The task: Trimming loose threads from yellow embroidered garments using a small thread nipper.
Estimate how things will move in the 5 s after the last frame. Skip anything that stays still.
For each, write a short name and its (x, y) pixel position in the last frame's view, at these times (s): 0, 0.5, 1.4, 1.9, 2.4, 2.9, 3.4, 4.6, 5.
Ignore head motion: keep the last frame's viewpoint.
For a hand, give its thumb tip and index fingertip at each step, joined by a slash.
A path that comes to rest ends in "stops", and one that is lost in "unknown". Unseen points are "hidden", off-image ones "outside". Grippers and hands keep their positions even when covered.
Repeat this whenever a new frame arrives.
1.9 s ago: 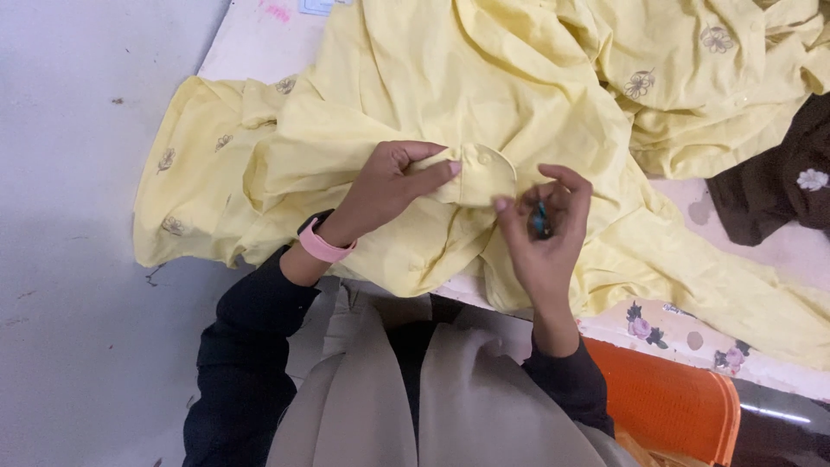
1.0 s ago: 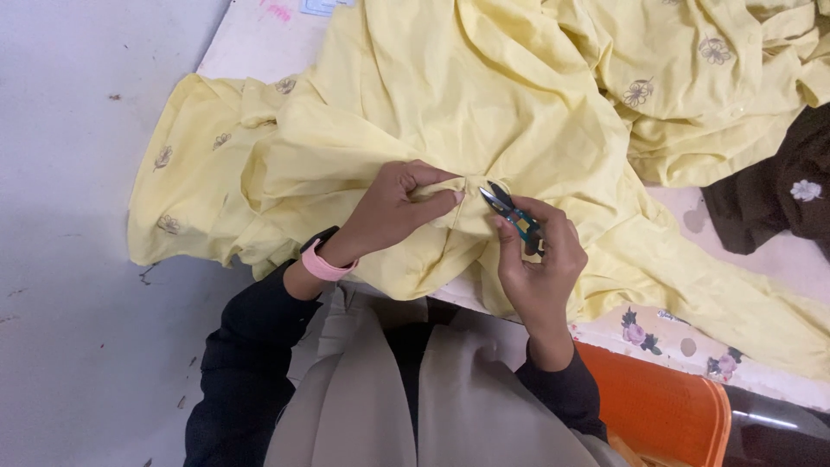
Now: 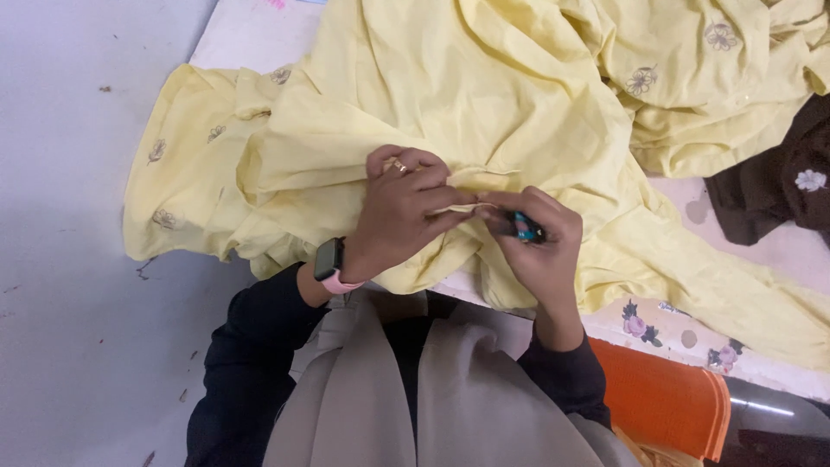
teal and black thread nipper: (521, 226) (525, 221) (516, 219) (553, 212) (512, 222) (520, 223) (508, 241) (494, 277) (484, 254)
left hand: (474, 206)/(473, 199) (462, 180)/(461, 179) (469, 184)/(465, 185) (482, 201)/(460, 206) (484, 200)/(469, 199) (485, 203)/(474, 196) (451, 202)/(454, 196) (384, 243)/(374, 226) (374, 213)/(392, 195)
right hand: (480, 210)/(491, 193) (494, 219)/(517, 202) (487, 211)/(513, 196) (521, 197)/(533, 185) (494, 211)/(510, 202) (502, 210)/(514, 201) (479, 224)/(496, 217) (464, 269)/(459, 272) (466, 238)/(459, 245)

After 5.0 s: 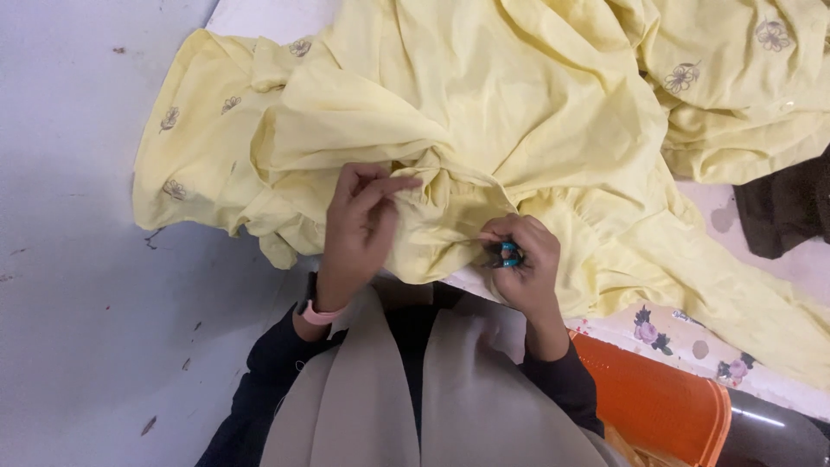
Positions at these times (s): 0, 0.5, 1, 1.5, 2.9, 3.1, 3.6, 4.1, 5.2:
teal and black thread nipper: (507, 253) (499, 266) (492, 217) (547, 215) (506, 214) (543, 210) (524, 219) (553, 234) (571, 221)
left hand: (396, 202)/(417, 184) (436, 204)/(400, 150) (438, 203)/(411, 148) (406, 175)/(380, 141) (456, 213)/(457, 185) (414, 182)/(418, 148) (449, 208)/(392, 146) (500, 266)/(481, 265) (427, 204)/(446, 214)
right hand: (490, 234)/(482, 241) (460, 261)/(474, 235) (486, 217)/(497, 205) (500, 185)/(517, 176) (488, 212)/(508, 200) (508, 201)/(559, 165) (485, 219)/(488, 211) (512, 215)/(517, 219) (545, 190)/(542, 197)

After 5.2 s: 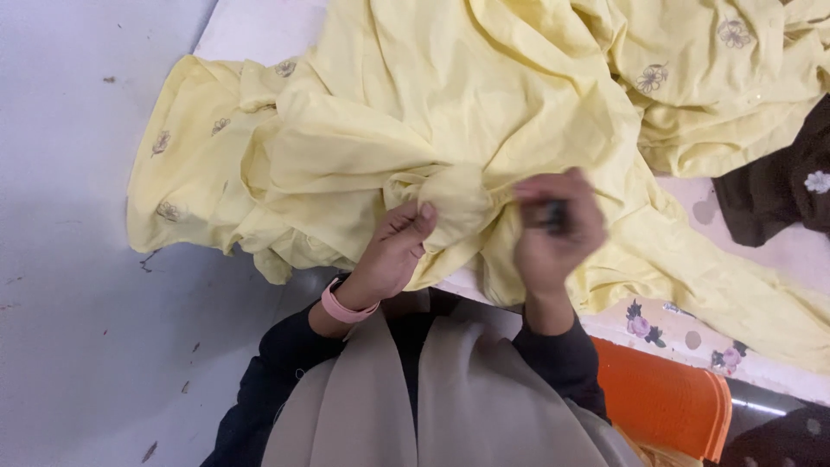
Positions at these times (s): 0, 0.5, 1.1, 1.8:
teal and black thread nipper: (550, 217) (503, 231) (511, 222) (502, 225)
left hand: (417, 211)/(435, 219) (453, 219)/(460, 185) (445, 200)/(453, 184) (441, 203)/(447, 191)
right hand: (524, 188)/(521, 196) (473, 202)/(482, 202) (486, 220)/(506, 208) (487, 217)/(495, 212)

